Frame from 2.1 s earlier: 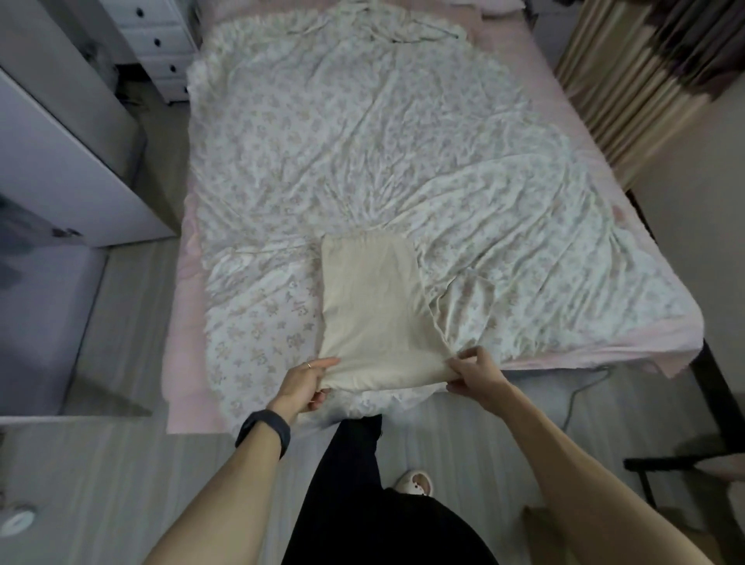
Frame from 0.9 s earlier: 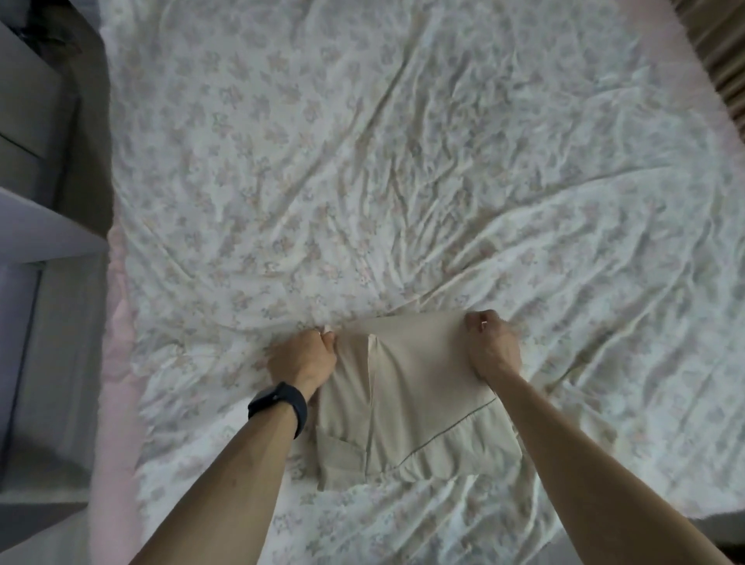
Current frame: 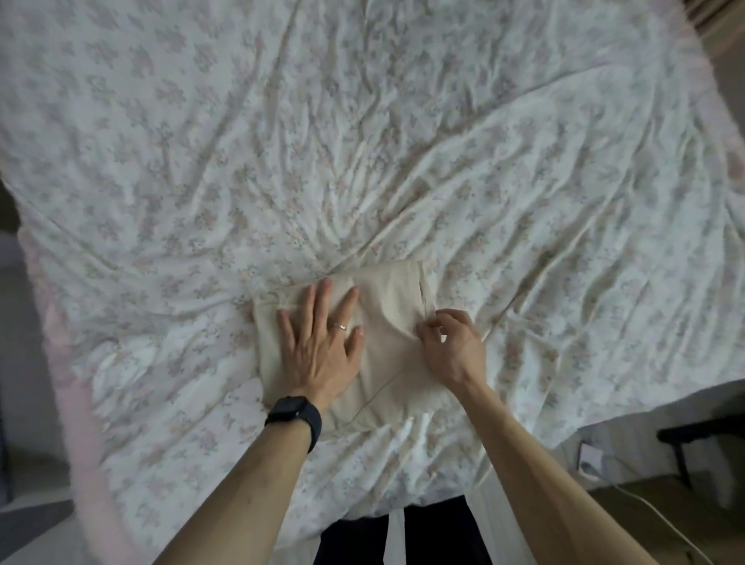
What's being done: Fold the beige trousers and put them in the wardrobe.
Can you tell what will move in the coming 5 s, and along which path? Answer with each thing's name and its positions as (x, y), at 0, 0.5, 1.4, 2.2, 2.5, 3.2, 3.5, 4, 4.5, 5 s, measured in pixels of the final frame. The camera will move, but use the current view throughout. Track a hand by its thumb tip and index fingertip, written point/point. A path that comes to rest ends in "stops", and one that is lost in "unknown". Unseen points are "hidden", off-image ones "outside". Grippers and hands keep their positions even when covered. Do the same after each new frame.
beige trousers: (353, 347) (357, 348) (359, 354) (439, 394) (436, 413) hidden hidden hidden hidden hidden
left hand: (358, 330)/(348, 291) (341, 343)/(330, 300) (357, 291)/(353, 280) (390, 363)/(370, 337) (358, 382)/(340, 331) unknown
right hand: (424, 320)/(426, 324) (366, 322)/(371, 283) (385, 387)/(400, 394) (473, 417)/(517, 380) (493, 430)/(527, 369) unknown

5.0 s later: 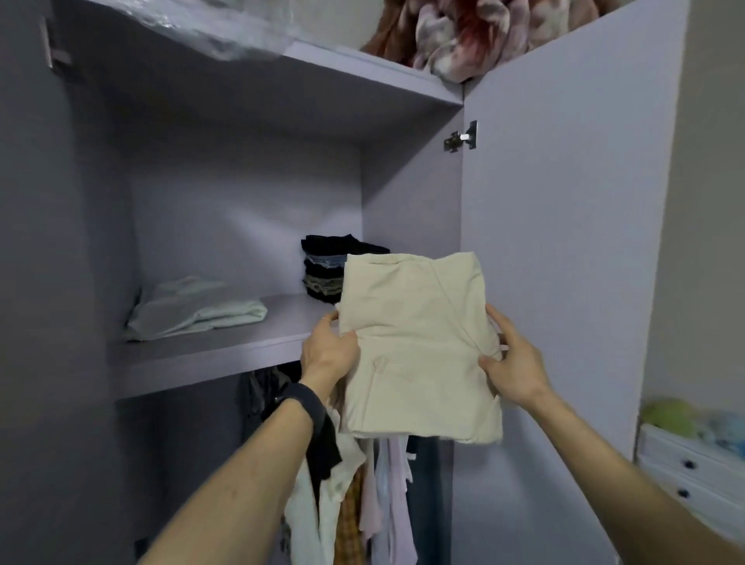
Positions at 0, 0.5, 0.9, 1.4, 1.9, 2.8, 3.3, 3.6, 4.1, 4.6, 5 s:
beige trousers: (419, 346) (359, 270) (348, 207) (342, 236) (337, 243) (344, 241) (340, 235) (346, 234) stops
left hand: (355, 329)/(339, 312) (319, 253)/(317, 258) (314, 196)/(311, 199) (311, 230)/(312, 234) (349, 227)/(340, 238) (328, 228)/(323, 238) (343, 246)/(339, 227) (339, 261)/(331, 233) (361, 329)/(354, 305) (449, 428)/(434, 405) (566, 422)/(553, 383)
right hand: (484, 357)/(485, 305) (411, 263)/(406, 243) (389, 201)/(382, 187) (369, 224)/(367, 217) (336, 231)/(334, 228) (338, 229)/(338, 233) (372, 233)/(370, 233) (369, 247)/(370, 238) (404, 323)/(399, 310) (497, 417)/(491, 402) (626, 407)/(636, 394)

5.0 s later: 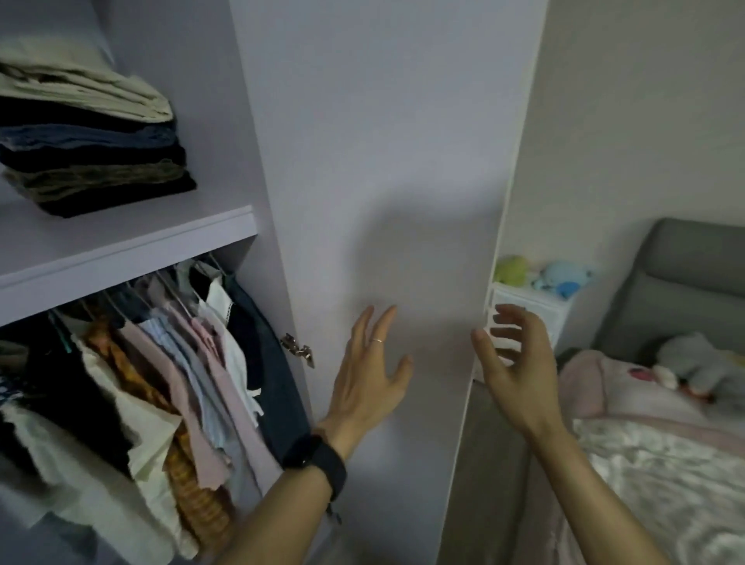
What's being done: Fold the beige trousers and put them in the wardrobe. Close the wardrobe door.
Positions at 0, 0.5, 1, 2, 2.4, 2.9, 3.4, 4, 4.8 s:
plain wardrobe door without handle: (384, 245) (387, 246) (294, 335) (189, 229) (187, 223) (98, 465) stops
left hand: (409, 354)/(395, 304) (438, 346)/(421, 289) (277, 441)/(280, 398) (71, 401)/(11, 374) (84, 390)/(16, 355) outside unknown
right hand: (478, 330)/(490, 309) (480, 315)/(477, 293) (307, 417)/(296, 368) (119, 341)/(84, 294) (136, 344)/(88, 296) (34, 463)/outside unknown

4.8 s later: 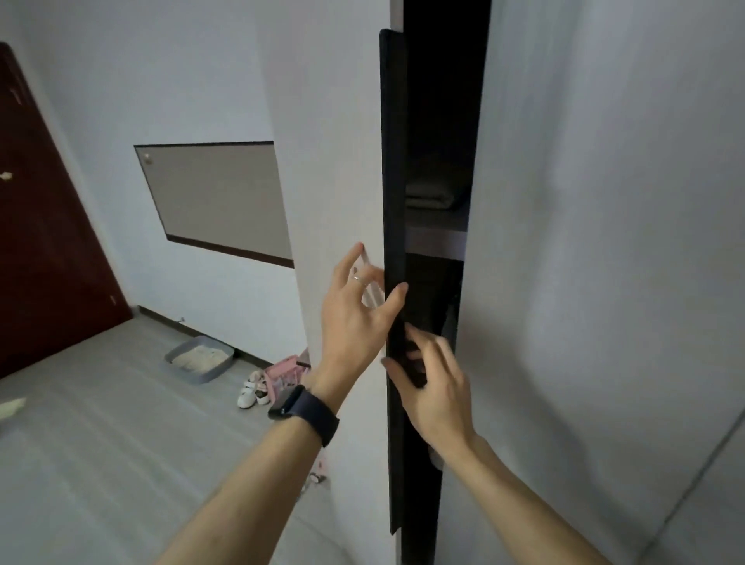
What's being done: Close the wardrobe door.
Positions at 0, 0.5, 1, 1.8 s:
wardrobe door with long black handle: (343, 274) (370, 227) (373, 211) (364, 153)
left hand: (404, 286)/(390, 287) (458, 262)/(452, 260) (464, 249)/(460, 252) (442, 198)/(440, 162)
right hand: (388, 360)/(406, 327) (450, 314)/(457, 291) (462, 291)/(476, 273) (510, 218)/(515, 194)

